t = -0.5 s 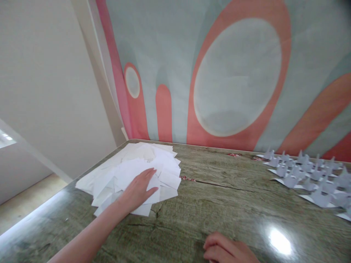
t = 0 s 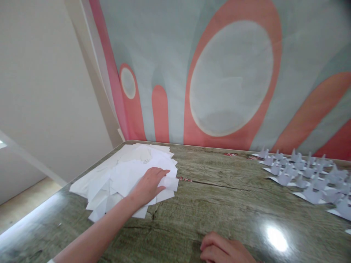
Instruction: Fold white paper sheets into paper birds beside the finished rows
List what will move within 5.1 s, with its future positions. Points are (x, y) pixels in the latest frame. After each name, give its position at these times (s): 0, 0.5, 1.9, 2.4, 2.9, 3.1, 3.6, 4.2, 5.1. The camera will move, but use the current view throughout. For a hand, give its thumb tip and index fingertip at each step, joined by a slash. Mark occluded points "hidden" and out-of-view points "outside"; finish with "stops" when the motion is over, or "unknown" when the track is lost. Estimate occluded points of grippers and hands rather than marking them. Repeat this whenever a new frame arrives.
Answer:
small white paper square: (168, 183) (181, 189) (225, 207) (224, 208) stops
left hand: (164, 186)/(170, 173) (174, 189)/(181, 181) (219, 214)/(220, 219) (215, 209)/(221, 206) (217, 214)/(220, 207) (215, 213)/(219, 206) (215, 213)/(219, 203) (217, 218)/(220, 213) (217, 218)/(221, 214)

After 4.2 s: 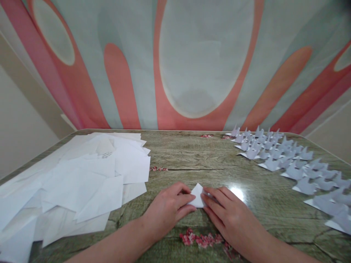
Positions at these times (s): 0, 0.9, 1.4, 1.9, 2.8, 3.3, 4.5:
left hand: (194, 209)/(197, 202) (194, 209)/(198, 204) (194, 210)/(198, 203) (194, 209)/(199, 202) (194, 209)/(198, 203) (193, 208)/(196, 201) (188, 219)/(187, 211)
right hand: (208, 207)/(199, 198) (211, 203)/(202, 200) (213, 196)/(204, 192) (215, 197)/(206, 198) (216, 199)/(205, 197) (214, 221)/(203, 205) (235, 234)/(230, 232)

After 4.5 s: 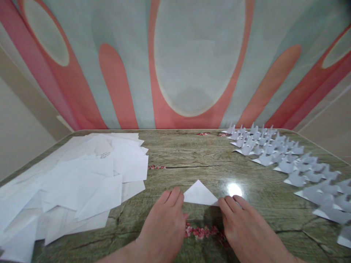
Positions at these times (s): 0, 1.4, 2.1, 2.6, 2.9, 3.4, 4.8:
small white paper square: (199, 194) (197, 197) (195, 190) (195, 187) (195, 190) stops
left hand: (185, 213)/(184, 206) (181, 200)/(191, 203) (187, 202)/(190, 203) (186, 195)/(188, 195) (188, 197)/(188, 200) (186, 197)/(195, 188) (188, 203)/(194, 193)
right hand: (229, 225)/(225, 224) (213, 194)/(198, 193) (211, 194)/(199, 189) (207, 190)/(207, 197) (206, 190)/(209, 198) (204, 188)/(203, 187) (203, 192)/(199, 191)

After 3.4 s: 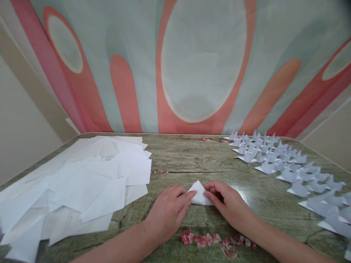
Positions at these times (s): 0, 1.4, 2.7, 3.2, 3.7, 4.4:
small white paper square: (199, 195) (196, 195) (204, 185) (201, 182) (202, 181) (203, 179)
left hand: (189, 203)/(198, 194) (191, 209)/(197, 199) (189, 186)/(200, 191) (190, 183)/(194, 184) (200, 187)/(196, 173) (204, 199)/(200, 177)
right hand: (207, 194)/(205, 193) (206, 198)/(202, 196) (219, 194)/(212, 191) (219, 194)/(210, 188) (219, 193)/(209, 187) (218, 192)/(211, 184)

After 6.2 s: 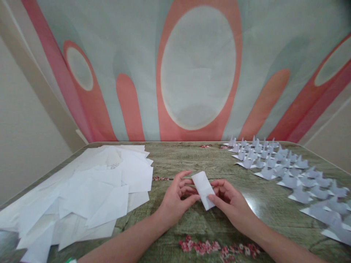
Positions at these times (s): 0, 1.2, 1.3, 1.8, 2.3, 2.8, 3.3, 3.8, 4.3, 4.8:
small white paper square: (204, 190) (204, 196) (204, 195) (202, 195) (203, 196) (204, 199) (208, 202) (206, 203) stops
left hand: (200, 198)/(191, 175) (203, 201)/(203, 189) (203, 198)/(202, 189) (201, 195)/(202, 189) (201, 195)/(203, 190) (202, 202)/(204, 192) (204, 205)/(204, 199) (206, 208)/(205, 198) (206, 207)/(203, 201) (206, 208)/(205, 198)
right hand: (210, 195)/(212, 189) (214, 190)/(212, 188) (214, 189)/(212, 189) (213, 193)/(208, 190) (211, 197)/(207, 191) (213, 198)/(207, 195) (211, 201)/(207, 198) (213, 201)/(207, 197) (212, 204)/(208, 197) (213, 201)/(210, 197)

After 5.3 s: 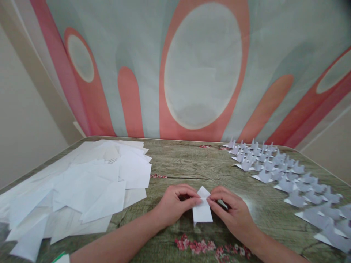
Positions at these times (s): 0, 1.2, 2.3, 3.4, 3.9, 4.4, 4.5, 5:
small white paper square: (202, 206) (198, 205) (204, 197) (203, 198) (203, 197) (202, 201) (201, 199) (203, 192)
left hand: (202, 201)/(203, 201) (198, 193)/(196, 194) (198, 196)/(197, 188) (199, 196)/(200, 195) (199, 196)/(199, 196) (198, 194)/(196, 198) (195, 191)/(196, 192) (197, 195)/(201, 186)
right hand: (209, 202)/(206, 203) (209, 206)/(209, 213) (211, 196)/(212, 202) (212, 198)/(210, 201) (212, 201)/(203, 196) (209, 203)/(206, 206) (209, 199)/(208, 205) (212, 195)/(208, 198)

